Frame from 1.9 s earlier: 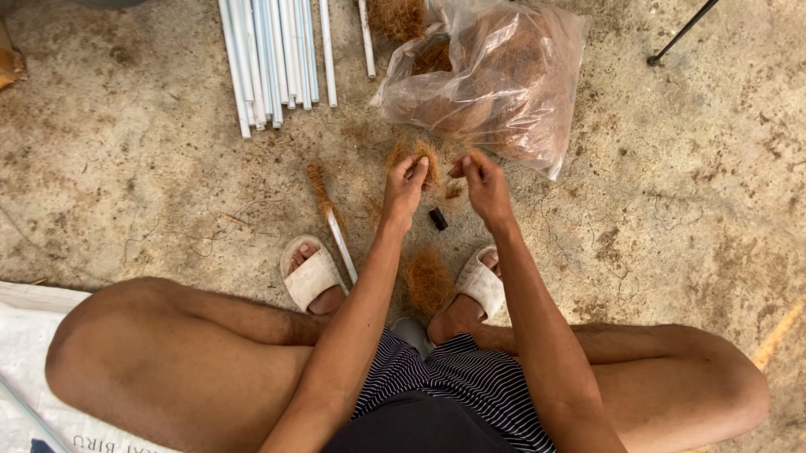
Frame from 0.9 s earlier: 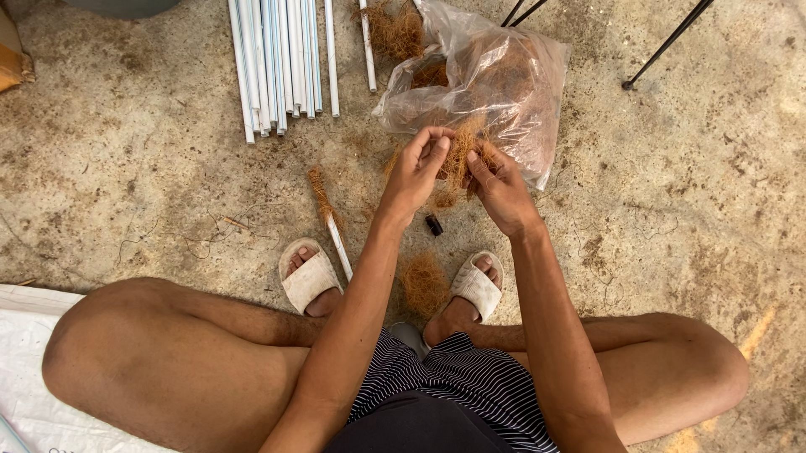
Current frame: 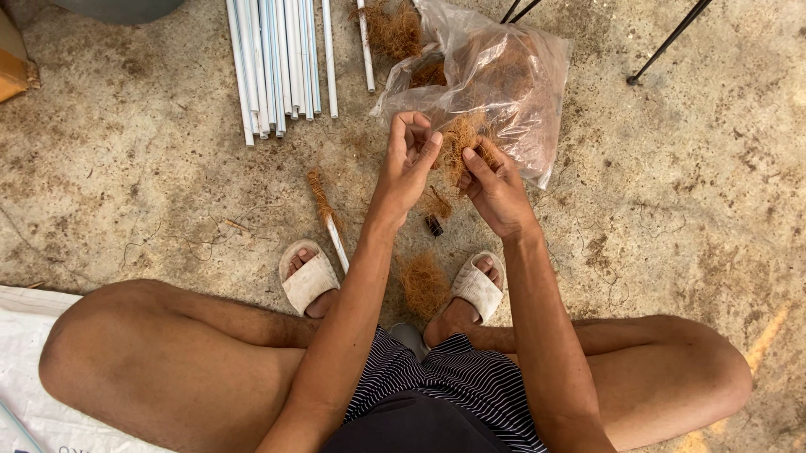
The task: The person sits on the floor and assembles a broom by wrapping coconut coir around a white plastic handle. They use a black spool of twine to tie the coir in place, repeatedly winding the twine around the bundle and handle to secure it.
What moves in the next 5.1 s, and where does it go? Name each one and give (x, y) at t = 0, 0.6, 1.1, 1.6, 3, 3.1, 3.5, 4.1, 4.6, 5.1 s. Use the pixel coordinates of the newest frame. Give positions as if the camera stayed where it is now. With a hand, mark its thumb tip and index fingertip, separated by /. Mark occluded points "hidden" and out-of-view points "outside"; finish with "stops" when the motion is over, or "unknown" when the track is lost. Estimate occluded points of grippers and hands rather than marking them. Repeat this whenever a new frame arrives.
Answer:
clump of brown coconut coir: (458, 145) (463, 146) (464, 151) (446, 139) hidden hidden (460, 142) (440, 180) hidden hidden
left hand: (439, 136)/(435, 132) (450, 149)/(447, 150) (445, 140)/(445, 142) (442, 148)/(437, 145) (303, 175)/(360, 147) (307, 167)/(356, 138) (441, 164)/(465, 156) (410, 160)/(411, 135) (415, 164)/(453, 130) (407, 160)/(445, 127)

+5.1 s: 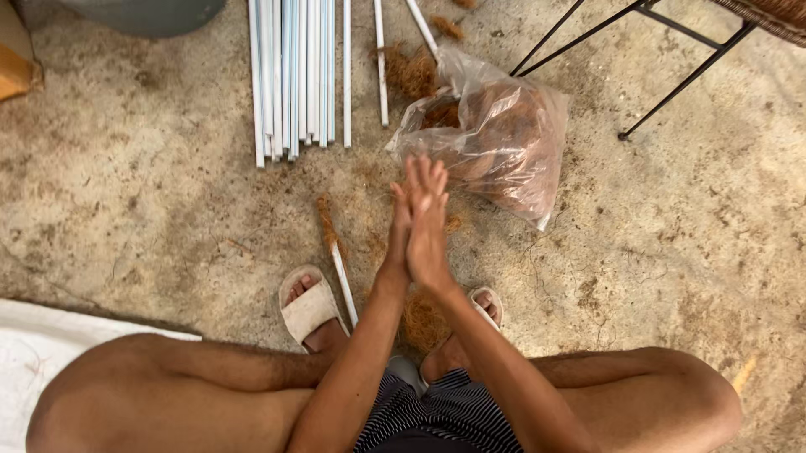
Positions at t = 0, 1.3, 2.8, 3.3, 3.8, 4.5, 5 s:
clump of brown coconut coir: hidden (415, 216) (409, 192) (444, 191) (447, 207) (431, 206) (427, 198)
left hand: (400, 191)/(437, 160) (416, 210)/(443, 172) (408, 225)/(411, 207) (428, 208)/(438, 204) (434, 226)/(444, 227) (420, 203)/(419, 204) (432, 201)/(439, 200)
right hand: (431, 187)/(421, 150) (442, 208)/(446, 172) (473, 208)/(473, 207) (488, 195)/(482, 195) (439, 205)/(429, 203) (439, 218)/(436, 213) (442, 210)/(441, 211)

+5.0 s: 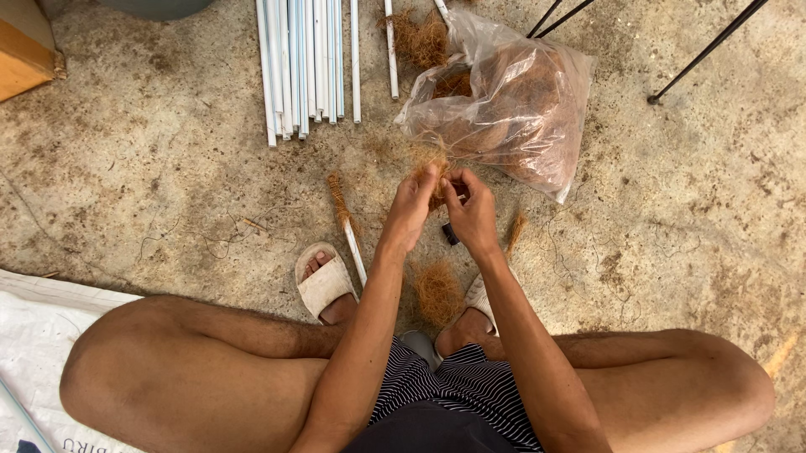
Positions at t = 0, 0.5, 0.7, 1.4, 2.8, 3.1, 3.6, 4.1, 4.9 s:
clump of brown coconut coir: (431, 171) (436, 170) (433, 166) (417, 171) (372, 154) (354, 165) (344, 164) (369, 170) (370, 173)
left hand: (435, 174)/(444, 173) (436, 173)/(411, 163) (443, 175)/(426, 159) (409, 162)/(412, 177) (360, 148)/(356, 147) (342, 153)/(344, 153) (342, 154)/(347, 155) (364, 162)/(373, 165) (369, 166)/(374, 165)
right hand: (446, 183)/(445, 184) (455, 182)/(455, 182) (462, 175)/(458, 178) (482, 164)/(477, 170) (465, 181)/(462, 187) (453, 168)/(448, 178) (612, 108)/(608, 135) outside outside

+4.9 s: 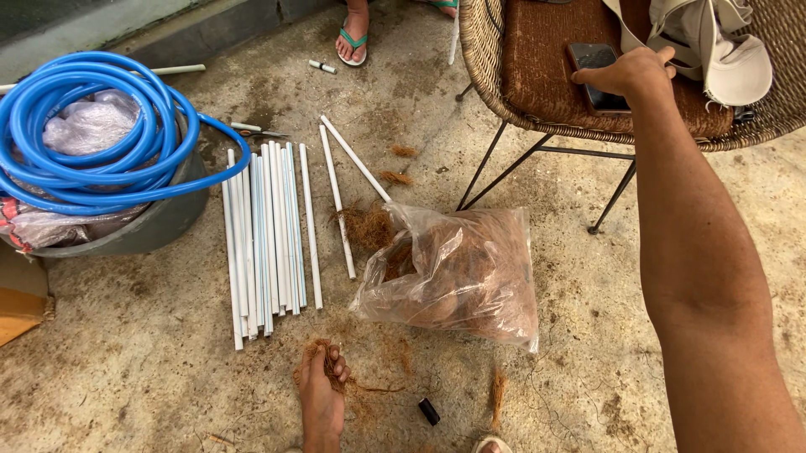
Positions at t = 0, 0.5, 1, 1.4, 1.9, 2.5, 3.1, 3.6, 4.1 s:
clump of brown coconut coir: (325, 356) (347, 334) (389, 352) (375, 363) (358, 378) (348, 382) (382, 353) (349, 355) (340, 351)
left hand: (322, 349)/(328, 347) (348, 335)/(359, 326) (365, 352)/(402, 323) (344, 370)/(384, 331) (339, 371)/(376, 331) (340, 383)/(380, 333) (390, 361)/(403, 348) (350, 357)/(365, 355) (342, 358)/(355, 356)
right hand: (574, 83)/(640, 67) (555, 132)/(545, 120) (412, 346)/(391, 303) (395, 368)/(365, 316) (390, 357)/(369, 308) (376, 365)/(355, 314) (402, 290)/(416, 258) (586, 82)/(639, 67) (567, 81)/(622, 61)

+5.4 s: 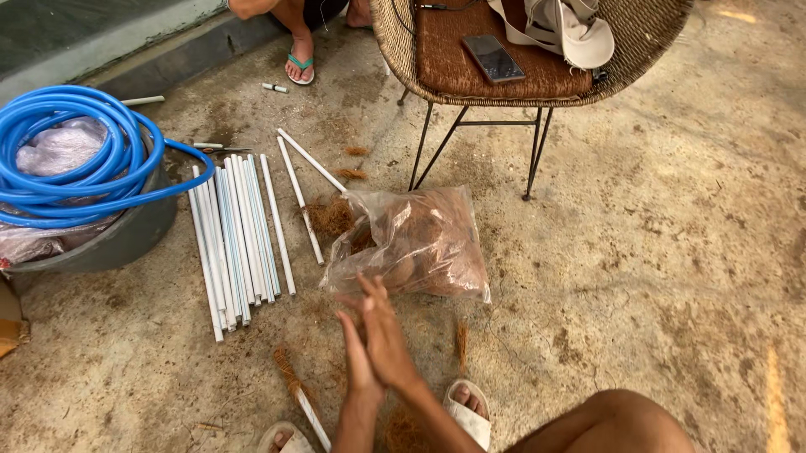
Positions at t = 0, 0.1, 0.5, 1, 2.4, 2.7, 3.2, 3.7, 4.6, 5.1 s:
clump of brown coconut coir: hidden hidden (353, 314) hidden (288, 318) (299, 314) (300, 318) (306, 319) (294, 327) (285, 328)
left hand: (335, 317)/(367, 290) (330, 313)/(363, 279) (334, 323)/(366, 297) (326, 310)/(353, 282) (264, 308)/(285, 305) (281, 305)/(301, 303) (275, 303)/(292, 304) (284, 300)/(299, 303) (261, 312)/(273, 316) (253, 314)/(265, 318)
right hand: (373, 292)/(356, 277) (371, 302)/(350, 279) (366, 287)/(359, 261) (352, 298)/(335, 260) (349, 332)/(354, 338) (356, 315)/(352, 316) (359, 301)/(346, 307) (355, 326)/(342, 314) (382, 356)/(390, 372) (395, 363)/(402, 379)

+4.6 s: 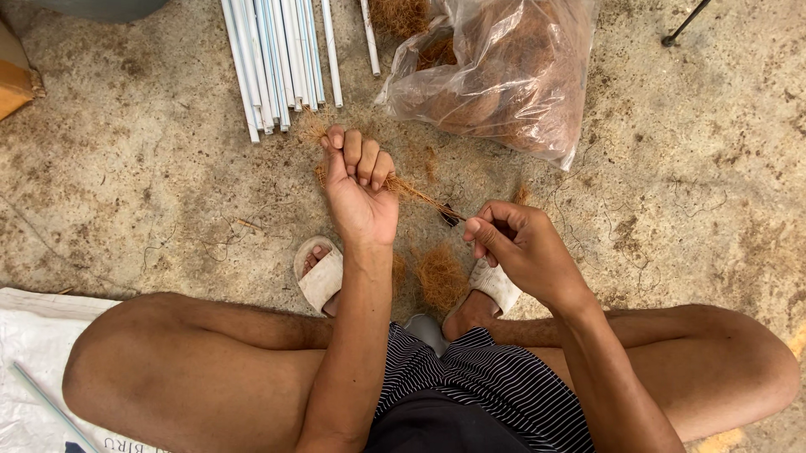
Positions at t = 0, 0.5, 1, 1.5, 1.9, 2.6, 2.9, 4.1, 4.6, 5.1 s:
clump of brown coconut coir: (365, 170) (354, 169) (314, 160) (357, 185) (342, 182) (342, 187) (312, 179) (198, 179) (361, 127) hidden
thin twisted coir strand: hidden hidden hidden hidden hidden hidden hidden (436, 215) (588, 222) (611, 226)
left hand: (323, 140)/(340, 150) (311, 140)/(328, 150) (254, 127)/(263, 136) (296, 126)/(299, 139) (276, 127)/(279, 139) (269, 129)/(273, 144) (226, 139)/(244, 152) (156, 178)/(170, 172) (351, 115)/(382, 125) (424, 165)/(459, 124)
right hand: (467, 229)/(469, 247) (480, 241)/(482, 258) (516, 210)/(507, 211) (427, 215)/(413, 181) (414, 219)/(414, 218) (412, 213)/(402, 207) (428, 217)/(424, 226) (510, 230)/(505, 229) (595, 249)/(610, 263) (477, 160)/(458, 105)

